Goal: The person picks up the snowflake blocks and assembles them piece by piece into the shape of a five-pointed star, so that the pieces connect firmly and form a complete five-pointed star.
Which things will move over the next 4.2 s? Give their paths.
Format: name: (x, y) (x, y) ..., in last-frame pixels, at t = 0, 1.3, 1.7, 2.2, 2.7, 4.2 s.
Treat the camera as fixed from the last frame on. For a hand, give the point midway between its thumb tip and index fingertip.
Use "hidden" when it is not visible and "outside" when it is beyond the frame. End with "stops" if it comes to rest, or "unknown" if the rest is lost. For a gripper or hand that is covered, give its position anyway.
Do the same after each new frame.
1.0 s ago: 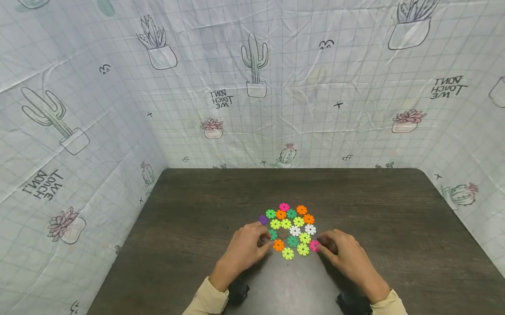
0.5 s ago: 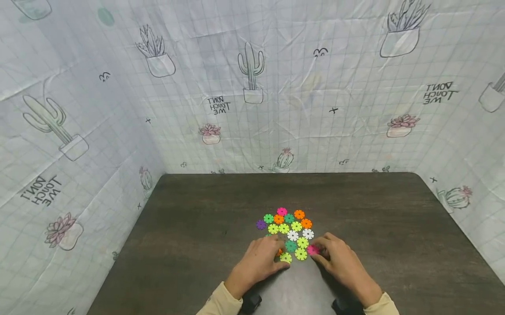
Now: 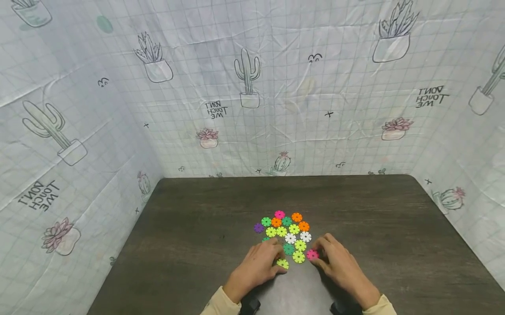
pink snowflake block: (312, 255) (297, 247) (294, 247) (294, 247) (291, 248) (274, 238)
yellow-green snowflake block: (282, 263) (280, 245) (282, 248) (283, 249) (284, 249) (266, 236)
left hand: (294, 265) (293, 245) (295, 249) (294, 249) (292, 248) (275, 236)
right hand: (319, 255) (306, 245) (305, 243) (305, 244) (303, 246) (313, 245)

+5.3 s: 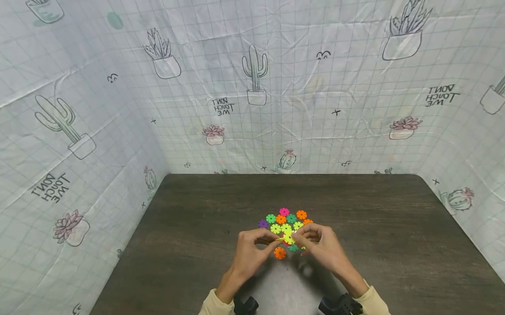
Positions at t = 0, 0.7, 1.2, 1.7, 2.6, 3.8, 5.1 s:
pink snowflake block: (284, 242) (284, 242) (283, 242) (260, 250) (258, 251) hidden hidden
yellow-green snowflake block: (280, 240) (282, 242) (275, 238) (253, 245) hidden (246, 248) (246, 248)
yellow-green snowflake block: (290, 238) (288, 241) (281, 234) (260, 243) hidden hidden hidden
left hand: (291, 240) (290, 241) (284, 236) (261, 241) (272, 237) (294, 252) (292, 244)
right hand: (301, 235) (299, 239) (305, 234) (313, 240) (310, 245) (316, 249) (312, 240)

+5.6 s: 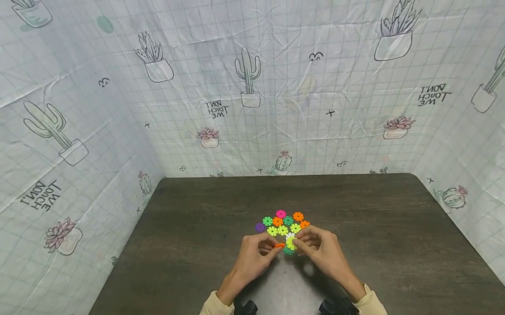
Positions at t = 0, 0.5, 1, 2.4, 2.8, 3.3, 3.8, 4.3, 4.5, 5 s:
orange snowflake block: (279, 246) (281, 247) (281, 246) (266, 234) (265, 233) (266, 233) (267, 235) (271, 237) (271, 239) (273, 241)
yellow-green snowflake block: (291, 243) (291, 244) (289, 245) (275, 233) (273, 236) (274, 236) (276, 236) (278, 239) (278, 239) (279, 243)
teal snowflake block: (289, 250) (289, 250) (289, 250) (289, 250) (287, 248) (290, 248) (292, 238) (286, 236) (284, 238) (283, 240)
left hand: (289, 246) (292, 247) (291, 247) (277, 234) (275, 230) (276, 234) (278, 235) (280, 238) (280, 239) (283, 241)
right hand: (301, 240) (300, 240) (300, 240) (299, 244) (294, 248) (297, 248) (303, 234) (296, 231) (294, 233) (292, 234)

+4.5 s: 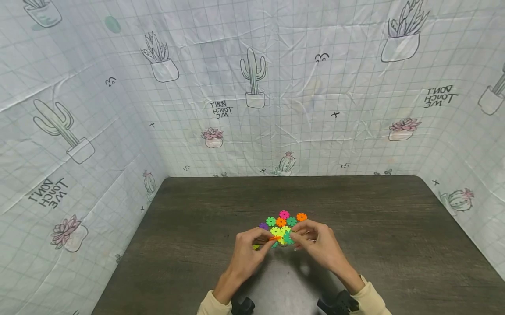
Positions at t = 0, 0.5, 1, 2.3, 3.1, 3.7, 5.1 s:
orange snowflake block: (275, 239) (277, 242) (278, 243) (250, 230) (243, 240) hidden hidden
yellow-green snowflake block: (282, 240) (283, 243) (282, 244) (257, 233) (249, 240) (251, 241) hidden
teal snowflake block: (288, 238) (287, 240) (285, 242) (257, 227) (250, 234) (253, 235) hidden
left hand: (284, 239) (287, 242) (286, 243) (259, 226) (252, 232) (265, 223) (273, 222)
right hand: (298, 233) (296, 235) (295, 237) (309, 229) (302, 236) (303, 240) (309, 236)

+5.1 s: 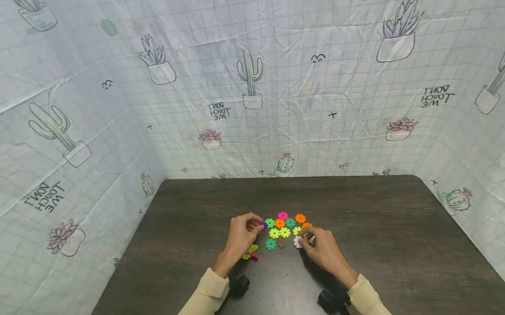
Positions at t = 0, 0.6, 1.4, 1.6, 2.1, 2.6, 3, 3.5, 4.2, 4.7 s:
purple snowflake block: (264, 227) (271, 231) (275, 236) (275, 236) (275, 238) (277, 243) (277, 243) (271, 233) stops
white snowflake block: (297, 242) (288, 235) (285, 236) (285, 236) (284, 239) (286, 243) (284, 242) (277, 233) stops
left hand: (272, 223) (279, 231) (283, 235) (283, 236) (284, 237) (285, 241) (285, 241) (280, 233) stops
right hand: (307, 237) (298, 232) (294, 233) (293, 233) (292, 235) (292, 239) (291, 239) (314, 228) (316, 238) (310, 230)

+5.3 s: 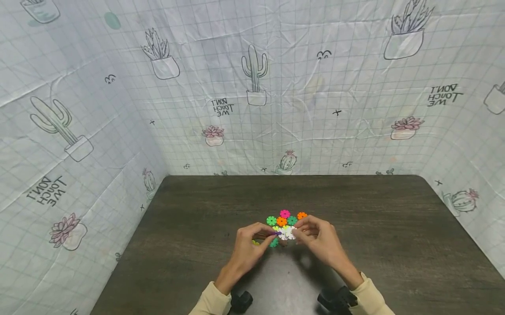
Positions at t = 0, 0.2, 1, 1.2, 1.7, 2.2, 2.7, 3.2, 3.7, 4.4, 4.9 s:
purple snowflake block: (278, 234) (279, 236) (279, 239) (278, 239) (272, 232) (265, 249) (261, 264) (255, 267) stops
white snowflake block: (283, 234) (284, 236) (281, 234) (280, 234) (278, 233) (270, 256) (266, 271) (262, 269) stops
white snowflake block: (290, 233) (288, 234) (286, 238) (285, 238) (279, 229) (273, 249) (269, 264) (263, 260) stops
orange snowflake block: (309, 225) (309, 225) (309, 225) (309, 225) (309, 225) (309, 225) (310, 226) (311, 228) (314, 232) stops
left hand: (284, 234) (286, 236) (288, 239) (287, 238) (280, 231) (274, 246) (271, 260) (268, 251) (281, 240) stops
right hand: (301, 229) (298, 231) (296, 235) (294, 235) (308, 224) (320, 226) (318, 225) (319, 227) (323, 231) stops

